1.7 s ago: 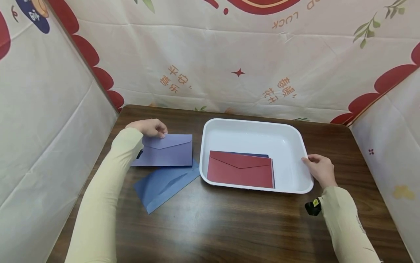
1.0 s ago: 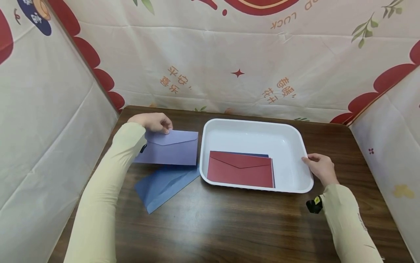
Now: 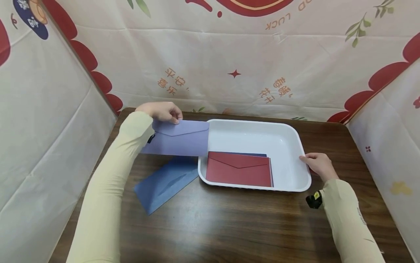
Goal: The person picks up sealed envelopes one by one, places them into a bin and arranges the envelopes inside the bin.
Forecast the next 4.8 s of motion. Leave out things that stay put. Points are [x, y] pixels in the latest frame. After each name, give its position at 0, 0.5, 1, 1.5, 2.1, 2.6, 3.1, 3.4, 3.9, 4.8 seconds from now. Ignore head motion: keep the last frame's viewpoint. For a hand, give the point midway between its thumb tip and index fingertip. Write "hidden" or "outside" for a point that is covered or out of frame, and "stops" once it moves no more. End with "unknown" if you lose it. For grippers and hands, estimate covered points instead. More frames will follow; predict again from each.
lavender envelope: [176, 138] [199, 139] [219, 144] [228, 146] [234, 148] [240, 150] [240, 157] [239, 161] [238, 168] [240, 170]
left hand: [186, 123] [209, 123] [229, 128] [238, 130] [245, 132] [250, 135] [249, 143] [250, 148] [249, 154] [248, 155]

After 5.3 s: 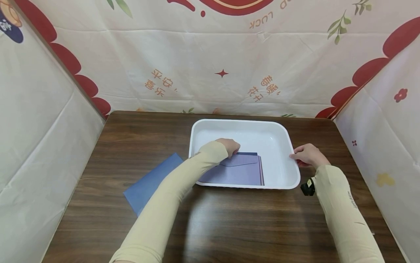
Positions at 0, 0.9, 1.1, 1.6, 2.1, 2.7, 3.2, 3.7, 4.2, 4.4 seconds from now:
blue envelope: [155, 181] [155, 181] [155, 181] [155, 181] [149, 184] [150, 173] [151, 168] [151, 163] stops
left hand: [237, 155] [217, 139] [200, 140] [174, 153] [174, 183] [170, 171] [171, 161] [171, 164] [174, 158] [173, 156]

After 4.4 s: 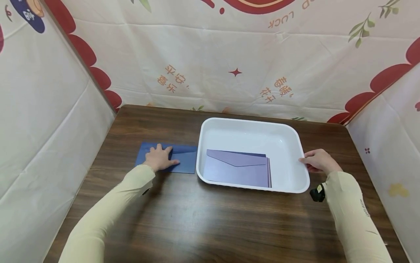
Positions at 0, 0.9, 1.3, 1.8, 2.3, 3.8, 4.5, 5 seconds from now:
blue envelope: [167, 158] [167, 158] [167, 158] [167, 159] [167, 159] [165, 156] [160, 151] [160, 145]
left hand: [181, 153] [181, 148] [181, 149] [181, 149] [180, 150] [174, 142] [170, 136] [170, 129]

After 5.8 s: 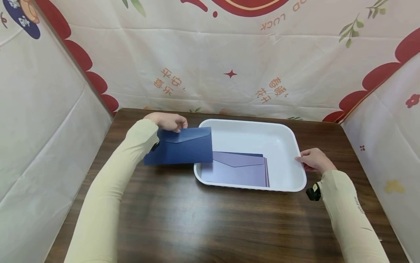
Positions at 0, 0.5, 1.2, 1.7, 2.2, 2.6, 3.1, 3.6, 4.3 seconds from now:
blue envelope: [179, 147] [196, 148] [218, 150] [232, 151] [238, 160] [237, 164] [235, 169] stops
left hand: [188, 130] [206, 131] [230, 133] [243, 135] [250, 144] [248, 149] [247, 153] stops

